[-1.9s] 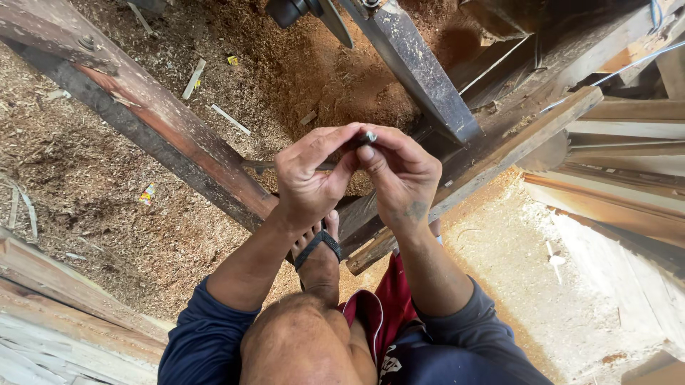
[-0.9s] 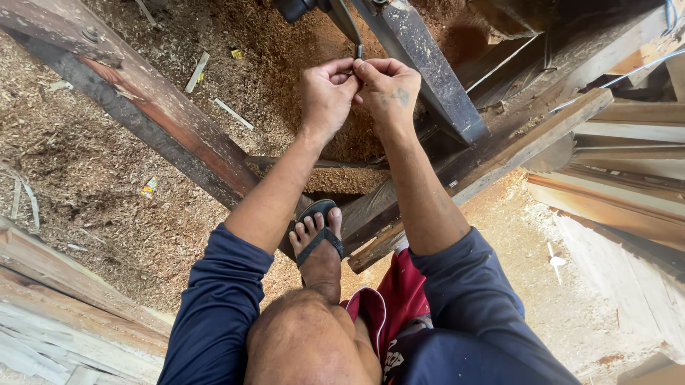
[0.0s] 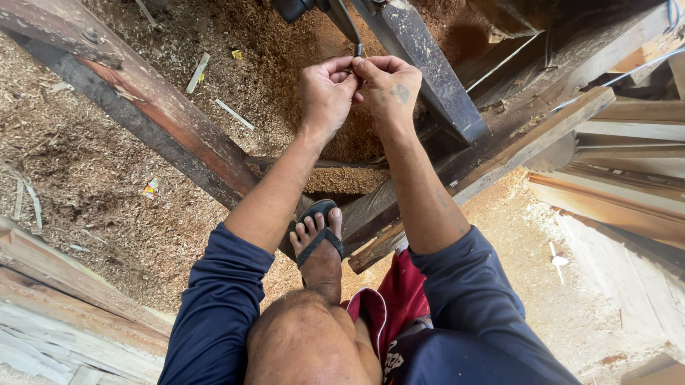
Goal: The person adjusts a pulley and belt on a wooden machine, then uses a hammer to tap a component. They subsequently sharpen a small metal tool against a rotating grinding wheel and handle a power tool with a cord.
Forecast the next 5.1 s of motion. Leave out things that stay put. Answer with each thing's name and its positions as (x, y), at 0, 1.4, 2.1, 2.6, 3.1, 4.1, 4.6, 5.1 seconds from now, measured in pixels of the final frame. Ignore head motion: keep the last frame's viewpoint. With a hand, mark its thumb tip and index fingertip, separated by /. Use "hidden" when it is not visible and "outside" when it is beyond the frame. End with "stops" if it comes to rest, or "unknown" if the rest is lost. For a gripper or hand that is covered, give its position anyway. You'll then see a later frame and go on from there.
small metal router bit: (358, 52) (355, 52) (355, 53) (359, 75) (360, 67) (352, 49) stops
left hand: (359, 72)/(358, 58) (357, 69)/(358, 58) (357, 71)/(354, 61) (356, 89)/(357, 72) (359, 84)/(357, 67) (354, 65)/(353, 56) stops
right hand: (357, 59)/(361, 62) (356, 57)/(361, 61) (362, 59)/(361, 60) (359, 83)/(361, 71) (358, 81)/(359, 68) (355, 54)/(352, 55) stops

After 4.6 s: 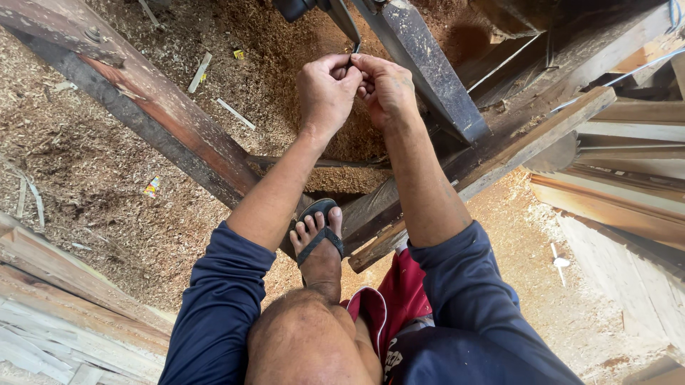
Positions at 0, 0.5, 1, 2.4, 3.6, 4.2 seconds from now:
small metal router bit: (354, 51) (355, 52) (355, 52) (358, 53) (363, 97) (361, 93)
left hand: (356, 66)/(358, 59) (357, 65)/(358, 60) (357, 65)/(359, 61) (359, 65)/(360, 60) (359, 111)/(352, 95) (360, 107)/(352, 94)
right hand: (359, 55)/(355, 57) (360, 56)/(356, 57) (359, 54)/(355, 55) (362, 55)/(358, 57) (363, 105)/(362, 86) (361, 103)/(358, 87)

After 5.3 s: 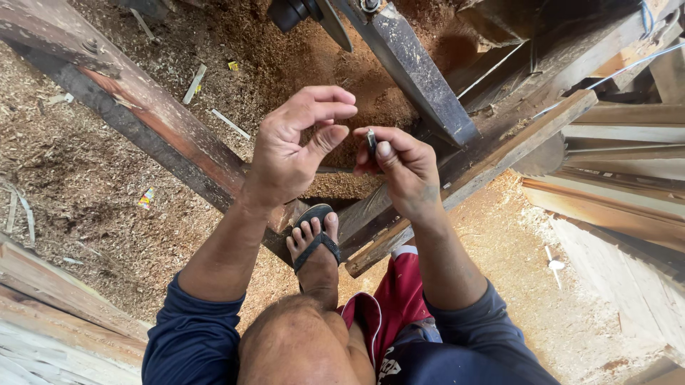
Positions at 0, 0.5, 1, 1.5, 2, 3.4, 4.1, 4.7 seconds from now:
small metal router bit: (371, 143) (371, 149) (371, 141) (372, 136) (359, 115) (226, 243) (287, 272) (147, 189)
left hand: (348, 132)/(355, 116) (376, 150)/(372, 128) (375, 155)/(374, 136) (368, 145)/(359, 115) (355, 134)/(358, 124) (236, 244)/(241, 240) (291, 262)/(302, 266) (197, 238)/(205, 229)
right hand: (381, 147)/(361, 132) (387, 153)/(366, 145) (379, 159)/(366, 144) (373, 147)/(365, 136) (363, 121)/(356, 112) outside (411, 209)/(422, 209) unknown

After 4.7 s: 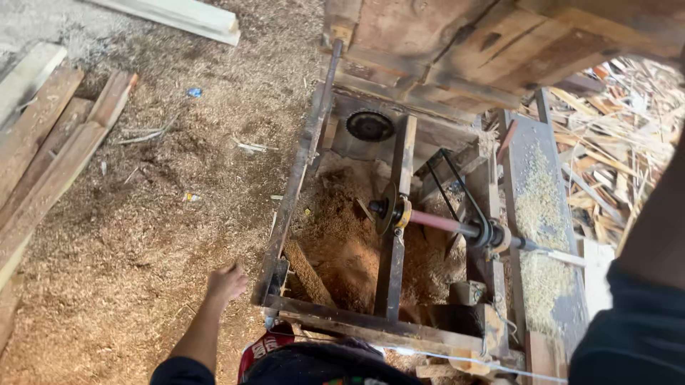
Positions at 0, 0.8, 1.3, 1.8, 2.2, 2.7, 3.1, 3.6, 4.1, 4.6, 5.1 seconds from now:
small metal router bit: (270, 226) (313, 105) (289, 136) (232, 211) (243, 265) (233, 304) hidden hidden hidden hidden hidden
hinged wooden saw tabletop with fence: (482, 48) (464, 74) (469, 65) (432, 134) (400, 194) (401, 204) (393, 202) (380, 227) (376, 233) (376, 184) (386, 192)
wooden prop stick: (326, 94) (328, 117) (302, 183) (302, 183) hidden hidden hidden hidden hidden hidden hidden
left hand: (239, 265)/(248, 268) (315, 108)/(319, 114) (268, 196)/(276, 200) (238, 197)/(260, 209) (234, 232)/(257, 225) (218, 287)/(236, 277) (244, 299)/(264, 293) (250, 293)/(275, 285) (262, 284)/(282, 284) (298, 301)/(289, 292) (294, 301)/(287, 291)
right hand: (624, 71)/(611, 83) (468, 134)/(476, 131) (474, 135)/(489, 123) unknown

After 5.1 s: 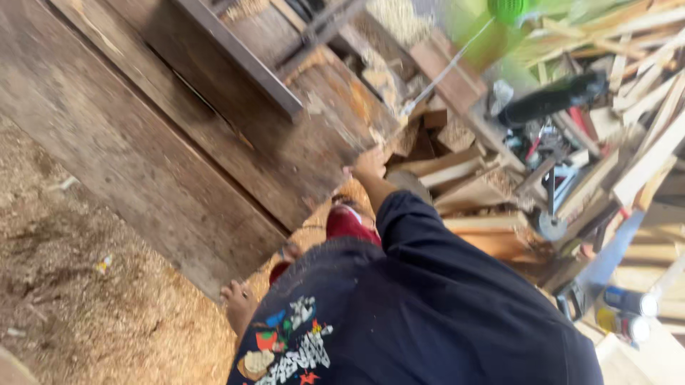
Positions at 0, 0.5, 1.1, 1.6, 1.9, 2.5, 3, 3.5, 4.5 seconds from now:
small metal router bit: hidden hidden hidden (288, 366) (267, 378) outside hidden hidden hidden
hinged wooden saw tabletop with fence: (193, 118) (250, 192) stops
green fan on wooden stand: (505, 13) (505, 13) (480, 24) (529, 33) (523, 81) (314, 111) (256, 115) (195, 164) (291, 104)
left hand: (243, 282)/(230, 280) (263, 321)/(267, 341) (299, 375)/outside (296, 352)/(302, 364) (274, 364)/(279, 376) outside (268, 378)/(276, 383) (282, 339)/(287, 352) (294, 355)/(302, 356)
right hand: (342, 171)/(384, 146) (455, 95)/(492, 83) (475, 51)/(479, 50) (521, 58)/(527, 48) (511, 83)/(518, 70) (303, 119)/(300, 111) (297, 115)/(299, 110) (343, 159)/(350, 151) (388, 305)/(387, 305)

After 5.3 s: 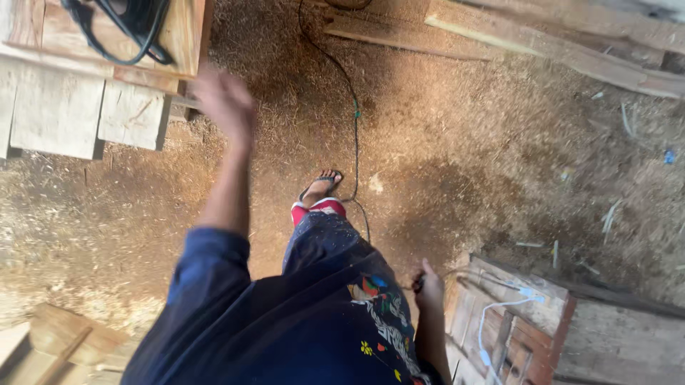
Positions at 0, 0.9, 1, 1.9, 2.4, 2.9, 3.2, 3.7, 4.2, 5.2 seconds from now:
small metal router bit: (417, 282) hidden hidden hidden hidden hidden hidden (583, 324) (583, 324) hidden
black corded power router: (126, 24) (297, 32) (315, 35) (674, 290) outside (674, 304) (681, 302) (676, 307) outside (637, 274)
left hand: (226, 73)/(216, 63) (309, 115)/(299, 111) (316, 123)/(308, 118) (584, 255)/(589, 247) (610, 293)/(615, 288) (588, 283)/(598, 270) (605, 279)/(609, 269) (588, 269)/(589, 257) (594, 292)/(609, 297) (606, 227)/(605, 218)
right hand: (424, 252)/(419, 258) (448, 261)/(444, 267) (445, 258)/(440, 263) (498, 309)/(488, 302) (533, 304)/(540, 304) (564, 316)/(575, 320) (572, 309)/(580, 317) (575, 283)/(575, 276) (606, 292)/(612, 284) (604, 319)/(577, 327)

